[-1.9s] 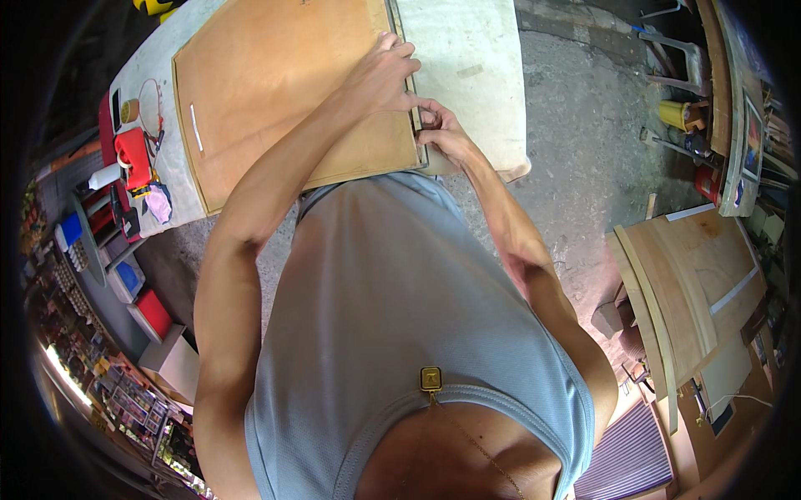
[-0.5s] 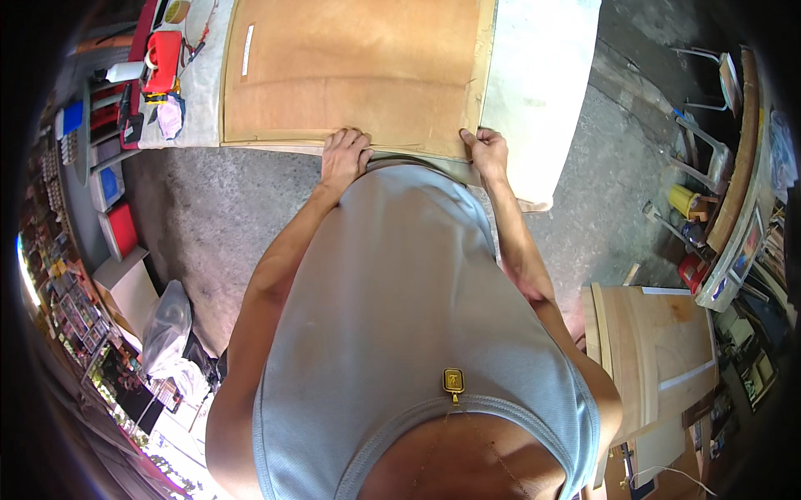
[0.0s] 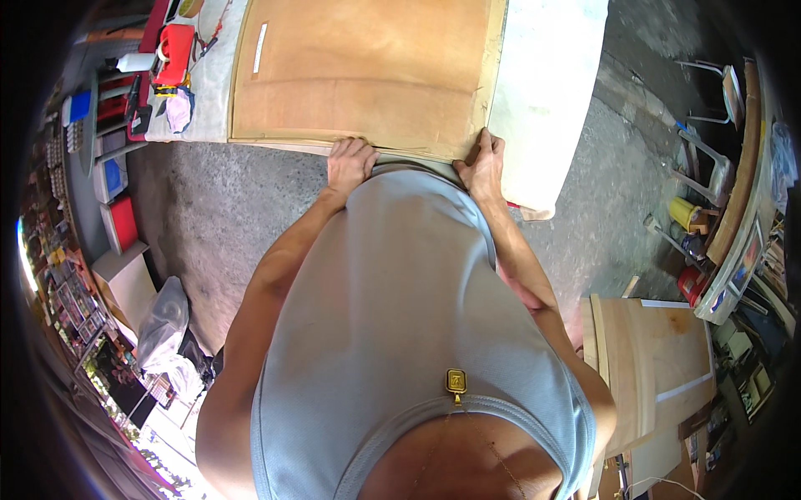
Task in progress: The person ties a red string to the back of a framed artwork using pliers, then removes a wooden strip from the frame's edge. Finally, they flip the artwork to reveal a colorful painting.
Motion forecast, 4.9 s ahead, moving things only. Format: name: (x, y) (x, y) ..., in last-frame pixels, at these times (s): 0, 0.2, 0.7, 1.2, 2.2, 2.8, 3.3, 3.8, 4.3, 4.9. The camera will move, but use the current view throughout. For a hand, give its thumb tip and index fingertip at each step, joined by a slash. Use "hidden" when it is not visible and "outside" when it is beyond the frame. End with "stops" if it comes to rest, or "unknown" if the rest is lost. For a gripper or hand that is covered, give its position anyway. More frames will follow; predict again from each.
long flat wooden strip: hidden hidden hidden hidden hidden (362, 149) (362, 149) (362, 149) (365, 153) (349, 160)
thin curled wood sliver: hidden hidden hidden hidden hidden hidden (256, 141) (426, 270) hidden hidden
left hand: (377, 155)/(372, 152) (375, 163)/(371, 149) (337, 151)/(332, 138) (326, 152)/(316, 138) (268, 141)/(268, 137) (238, 137)/(239, 125) (243, 136)/(250, 126) (279, 149)/(279, 139) (276, 144)/(273, 142) (269, 149)/(268, 148)
right hand: (454, 162)/(485, 128) (456, 164)/(487, 132) (460, 164)/(490, 133) (465, 161)/(498, 132) (348, 151)/(345, 149) (259, 145)/(261, 139) (255, 149)/(257, 147) (532, 351)/(525, 330) (303, 152)/(305, 136) (292, 152)/(290, 145)

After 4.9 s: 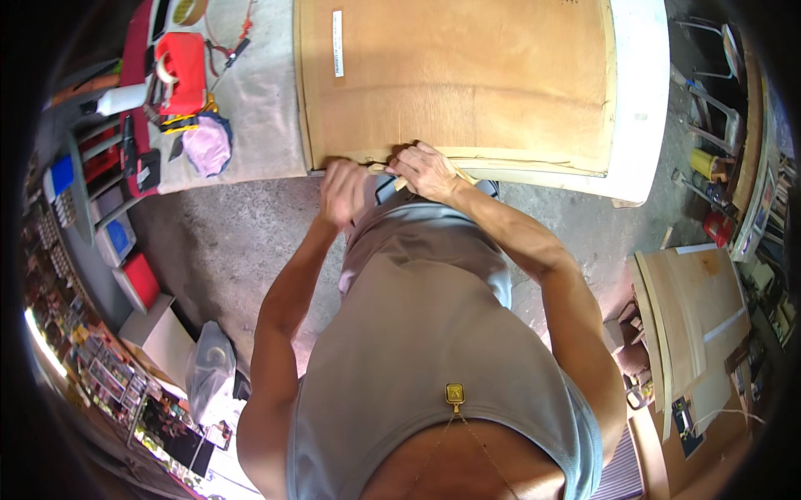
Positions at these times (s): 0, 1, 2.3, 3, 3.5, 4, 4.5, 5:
mother-and-child painting on plywood board: (461, 56) (461, 56) (461, 56) (461, 59) (492, 38) (536, 47) outside (214, 13)
long flat wooden strip: (461, 175) (527, 214) (396, 186) (268, 15) (203, 65) stops
left hand: (369, 177)/(367, 175) (499, 177)/(501, 155) (376, 140)/(389, 159) (268, 12)/(246, 6) (432, 10)/outside (685, 17)/(701, 32) unknown
right hand: (397, 176)/(395, 167) (547, 261)/(554, 253) (554, 106)/(544, 84) (598, 65)/(617, 79) (628, 60)/(620, 69) (691, 52)/(672, 38) (624, 92)/(613, 89) (551, 101)/(547, 99)

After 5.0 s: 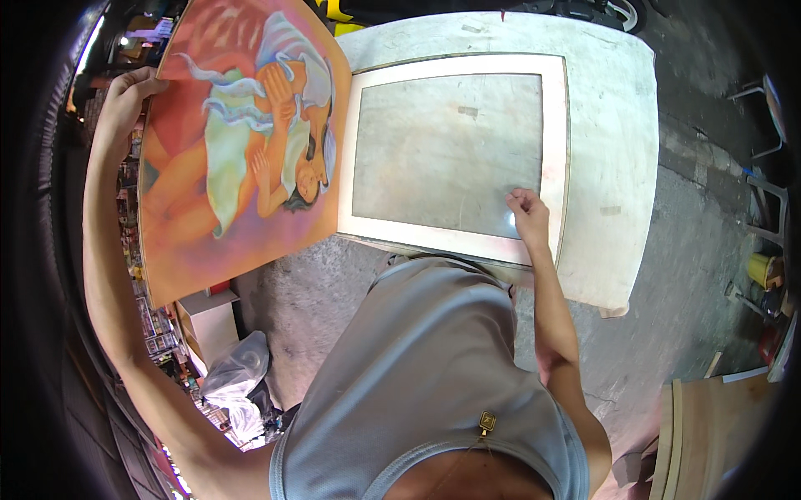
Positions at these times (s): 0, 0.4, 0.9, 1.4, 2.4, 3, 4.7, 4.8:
mother-and-child painting on plywood board: (248, 135) (224, 142) (287, 142) (386, 145) (401, 150) (391, 146) (382, 130) (382, 130)
left hand: (161, 83)/(169, 83) (90, 127)/(100, 118) (161, 158)/(170, 150) (289, 134)/(299, 134) (299, 147)/(305, 143) (295, 148)/(301, 143) (282, 151)/(286, 146) (282, 151)/(286, 146)
right hand: (507, 198)/(512, 196) (397, 180)/(400, 181) (420, 133)/(410, 136) (502, 157)/(498, 161) (504, 159)/(504, 152) (507, 145)/(499, 137) (512, 131)/(509, 122) (512, 132)/(510, 123)

